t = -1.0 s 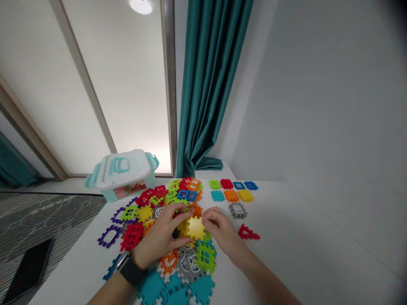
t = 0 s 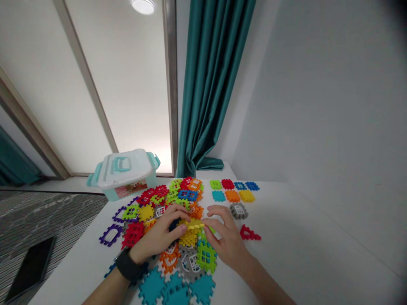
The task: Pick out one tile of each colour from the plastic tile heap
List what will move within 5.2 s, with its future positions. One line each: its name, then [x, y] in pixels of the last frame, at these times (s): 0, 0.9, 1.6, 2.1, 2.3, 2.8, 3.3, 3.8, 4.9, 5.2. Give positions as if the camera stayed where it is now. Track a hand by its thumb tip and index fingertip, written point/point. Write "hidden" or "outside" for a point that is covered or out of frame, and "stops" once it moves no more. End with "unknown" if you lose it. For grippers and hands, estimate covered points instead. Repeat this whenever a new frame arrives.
yellow square tile: [195, 226] [192, 221] [195, 220] [218, 218] [230, 219] [252, 209] [249, 195] stops
left hand: [188, 225]/[191, 225] [184, 230]/[186, 213] [188, 230]/[189, 214] [209, 229]/[211, 211] [220, 229]/[222, 211] [230, 229]/[233, 220] [227, 230]/[231, 226] [227, 229]/[231, 226] stops
right hand: [207, 227]/[200, 226] [201, 231]/[195, 221] [204, 229]/[198, 221] [222, 229]/[221, 218] [236, 229]/[234, 220] [259, 218]/[257, 210] [257, 200]/[252, 194] [254, 200]/[249, 194] stops

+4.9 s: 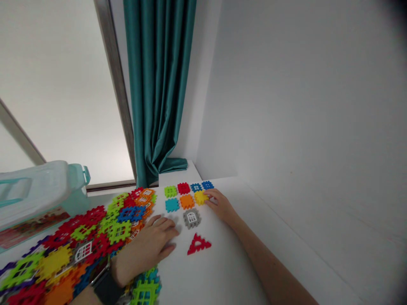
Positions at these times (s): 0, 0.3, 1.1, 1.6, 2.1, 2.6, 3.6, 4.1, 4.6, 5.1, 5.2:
orange tile with white window: [144, 197] [144, 197] [144, 197] [144, 197] [147, 196] [139, 204] [127, 252] [118, 249] stops
left hand: [172, 246]/[180, 240] [173, 245]/[180, 238] [128, 240]/[138, 231] [100, 250]/[111, 243] [102, 252]/[112, 245] [99, 248]/[110, 239] [115, 267]/[119, 244] [113, 265]/[112, 240] stops
right hand: [207, 201]/[203, 195] [207, 203]/[203, 198] [170, 231]/[162, 226] [147, 203]/[145, 199] [144, 198]/[147, 193] [139, 212]/[136, 203] [130, 250]/[132, 258] [132, 255]/[123, 243] [133, 260]/[117, 257] [133, 260]/[120, 256] [133, 259]/[121, 255]

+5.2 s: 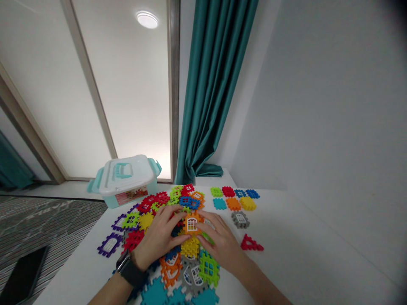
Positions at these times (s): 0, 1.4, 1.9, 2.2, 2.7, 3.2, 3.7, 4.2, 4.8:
orange tile with white window: [192, 225] [196, 222] [192, 225] [194, 224] [194, 225] [196, 225] [214, 226] [262, 220] [258, 221]
left hand: [189, 235]/[188, 217] [187, 222]/[188, 230] [188, 233]/[187, 225] [189, 235]/[189, 218] [189, 236]/[189, 219] [190, 237]/[190, 219] [203, 237]/[205, 223] [227, 246]/[232, 237] [230, 244]/[235, 243]
right hand: [201, 234]/[194, 228] [206, 221]/[205, 225] [203, 232]/[198, 231] [200, 236]/[196, 225] [199, 235]/[196, 224] [201, 235]/[198, 225] [221, 235]/[219, 228] [267, 229]/[263, 224] [263, 228]/[256, 225]

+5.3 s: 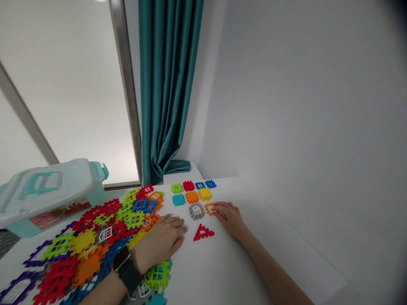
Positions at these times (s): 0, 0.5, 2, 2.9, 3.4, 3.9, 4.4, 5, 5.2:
left hand: [181, 239]/[189, 235] [182, 238]/[189, 236] [165, 236]/[168, 234] [127, 240]/[135, 238] [128, 243]/[136, 239] [133, 247]/[140, 247] [135, 249]/[142, 249] stops
right hand: [216, 213]/[211, 212] [219, 218]/[211, 212] [202, 225]/[193, 222] [168, 228]/[162, 232] [168, 230]/[169, 234] [171, 226]/[167, 226] [167, 230]/[167, 226] [170, 231]/[170, 226] [171, 230]/[169, 227]

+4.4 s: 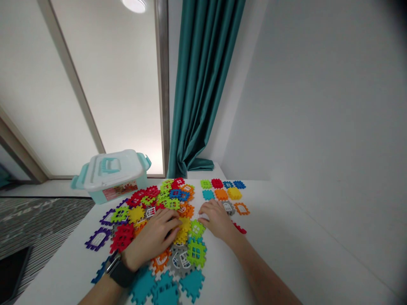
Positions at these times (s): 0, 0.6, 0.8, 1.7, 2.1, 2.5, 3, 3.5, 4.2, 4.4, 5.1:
small white window insert: [197, 214] [197, 214] [201, 218] [186, 222] [187, 225] [185, 224] [184, 221] [188, 224] [187, 221] [189, 222] [195, 223]
left hand: [178, 229]/[182, 230] [178, 229]/[185, 230] [178, 229]/[184, 230] [184, 219]/[180, 230] [185, 233]/[188, 219] [184, 230]/[186, 218] [184, 228]/[186, 217] [186, 231]/[187, 219] [185, 229]/[185, 217] [187, 230]/[187, 218] [185, 230]/[189, 219]
right hand: [199, 220]/[199, 216] [202, 222]/[202, 217] [203, 221]/[202, 217] [192, 220]/[194, 229] [193, 223]/[193, 230] [194, 223]/[192, 226] [192, 222]/[187, 225] [191, 222]/[192, 229] [192, 226]/[187, 216] [192, 228]/[187, 217] [199, 229]/[192, 217]

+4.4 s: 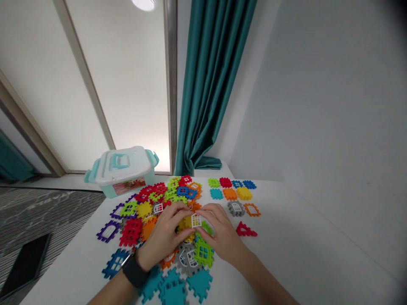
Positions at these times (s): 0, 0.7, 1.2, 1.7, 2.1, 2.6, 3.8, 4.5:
small white window insert: [196, 220] [203, 221] [243, 231] [269, 233] hidden hidden [265, 230] [265, 230]
left hand: [194, 228]/[195, 217] [193, 228]/[197, 217] [197, 234]/[205, 230] [197, 237]/[205, 233] [197, 237]/[204, 231] [197, 236]/[204, 232] [191, 233]/[202, 229] [190, 232]/[199, 231]
right hand: [199, 226]/[194, 215] [207, 228]/[200, 216] [247, 240]/[240, 227] [274, 241]/[264, 229] [278, 250]/[264, 234] [278, 250]/[265, 235] [217, 230]/[201, 226] [218, 239]/[204, 234]

